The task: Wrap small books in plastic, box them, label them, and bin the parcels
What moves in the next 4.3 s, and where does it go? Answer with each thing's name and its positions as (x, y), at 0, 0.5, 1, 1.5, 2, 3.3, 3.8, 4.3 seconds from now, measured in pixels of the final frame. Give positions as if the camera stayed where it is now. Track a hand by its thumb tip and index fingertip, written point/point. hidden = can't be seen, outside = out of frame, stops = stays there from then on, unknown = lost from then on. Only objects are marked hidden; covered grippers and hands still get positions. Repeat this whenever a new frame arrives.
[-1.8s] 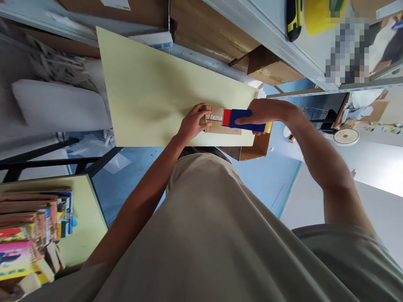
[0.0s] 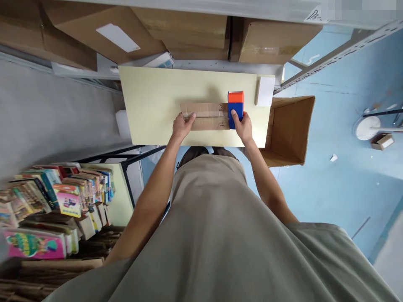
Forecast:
small cardboard box: (205, 117) (195, 121) (182, 121) (182, 121) (182, 121) (182, 121) (182, 121) (180, 109)
orange and blue tape dispenser: (236, 109) (225, 125) (216, 138) (215, 162) (218, 166) (234, 133) (234, 131) (233, 134)
left hand: (196, 115)/(189, 117) (178, 131)/(177, 127) (176, 136)/(163, 123) (194, 174)/(196, 165) (196, 172)/(195, 170) (198, 135)/(199, 136) (193, 125)/(196, 127) (206, 119)/(202, 115)

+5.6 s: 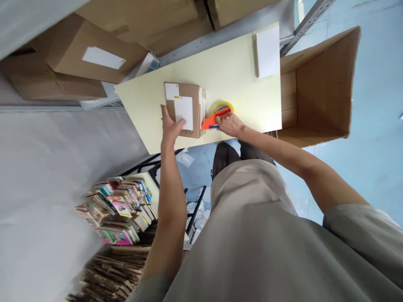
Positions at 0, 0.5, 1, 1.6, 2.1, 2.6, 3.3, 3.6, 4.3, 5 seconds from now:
small cardboard box: (184, 110) (182, 114) (180, 116) (185, 119) (177, 114) (175, 109) (168, 113) (168, 113) (175, 108) (175, 109)
orange and blue tape dispenser: (217, 117) (219, 129) (220, 114) (233, 98) (218, 102) (224, 84) outside outside hidden hidden
left hand: (191, 116)/(173, 96) (203, 107)/(185, 86) (205, 119)/(195, 101) (206, 135)/(209, 122) (202, 134)/(207, 123) (195, 135)/(203, 125) outside (106, 72)/(119, 69) (183, 129)/(164, 121) (184, 128)/(164, 121)
right hand: (218, 126)/(218, 119) (224, 135)/(222, 130) (224, 122)/(222, 119) (233, 111)/(235, 100) (210, 112)/(214, 109) (197, 95)/(204, 95) outside outside (206, 127)/(205, 123) (201, 117)/(200, 119)

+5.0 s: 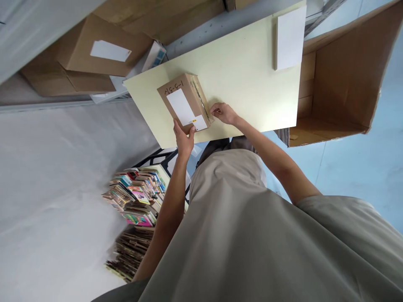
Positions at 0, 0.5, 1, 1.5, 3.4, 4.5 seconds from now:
small cardboard box: (185, 105) (185, 104) (183, 103) (183, 104) (210, 119) (209, 102)
right hand: (211, 113)/(210, 114) (211, 110)/(210, 115) (204, 108)/(203, 111) (214, 114)/(209, 116) (220, 119)/(227, 117) (282, 45)/(282, 20)

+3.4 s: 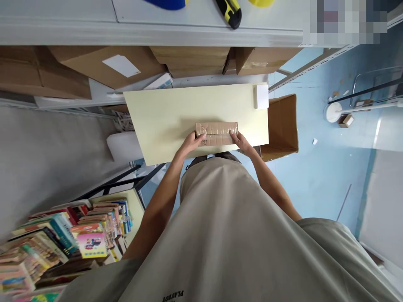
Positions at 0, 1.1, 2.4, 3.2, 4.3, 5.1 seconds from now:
small cardboard box: (217, 133) (216, 121) stops
white adhesive label: hidden hidden hidden hidden (261, 84) (269, 71)
right hand: (229, 131)/(228, 133) (257, 98)/(255, 87) (258, 109)/(253, 102) (263, 103)/(256, 105) (269, 66)/(264, 67) (278, 63)/(272, 68)

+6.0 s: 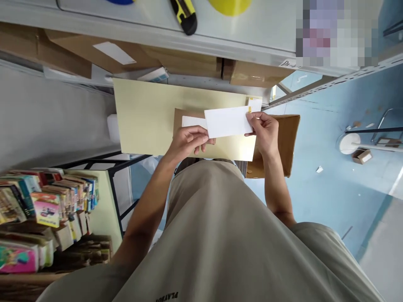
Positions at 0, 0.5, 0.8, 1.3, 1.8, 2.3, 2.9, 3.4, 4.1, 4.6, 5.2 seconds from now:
white adhesive label: (229, 122) (154, 131) (111, 136) (98, 137) (126, 135) (159, 129) (183, 145) (190, 140) (197, 127) stops
left hand: (209, 138)/(209, 139) (146, 145)/(148, 145) (118, 151)/(124, 150) (73, 122)/(86, 131) (73, 101)/(82, 105) (140, 138)/(149, 136) (168, 145)/(170, 146) (178, 136)/(176, 138) (185, 123)/(185, 124) stops
right hand: (247, 113)/(246, 119) (166, 127)/(172, 128) (111, 147)/(118, 150) (100, 137)/(120, 144) (127, 140)/(141, 145) (153, 151)/(156, 149) (197, 145)/(203, 150) (202, 142)/(206, 147) (208, 128)/(210, 135) (210, 129)/(211, 135) (211, 130)/(211, 134)

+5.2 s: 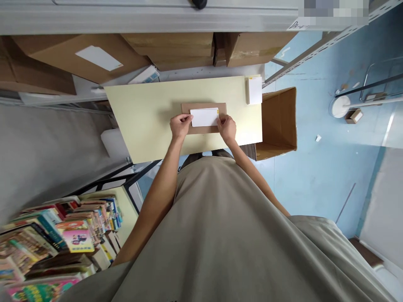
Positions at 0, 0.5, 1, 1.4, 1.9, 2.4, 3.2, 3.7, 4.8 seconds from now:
small cardboard box: (204, 118) (204, 118) (204, 118) (204, 118) (204, 118) (204, 118) (206, 119) (221, 140) (274, 126)
left hand: (192, 116)/(192, 117) (192, 117)/(192, 118) (192, 117)/(193, 119) (192, 117)/(192, 118) (191, 121)/(190, 120) (193, 126)/(189, 121) (188, 138)/(185, 127) (206, 137)/(204, 134) (268, 127)/(270, 118)
right hand: (218, 118)/(219, 122) (207, 131)/(205, 122) (209, 123)/(205, 115) (205, 124)/(198, 115) (201, 124)/(194, 113) (199, 124)/(192, 113) (226, 132)/(227, 124) (239, 144)/(238, 143) (273, 136)/(268, 136)

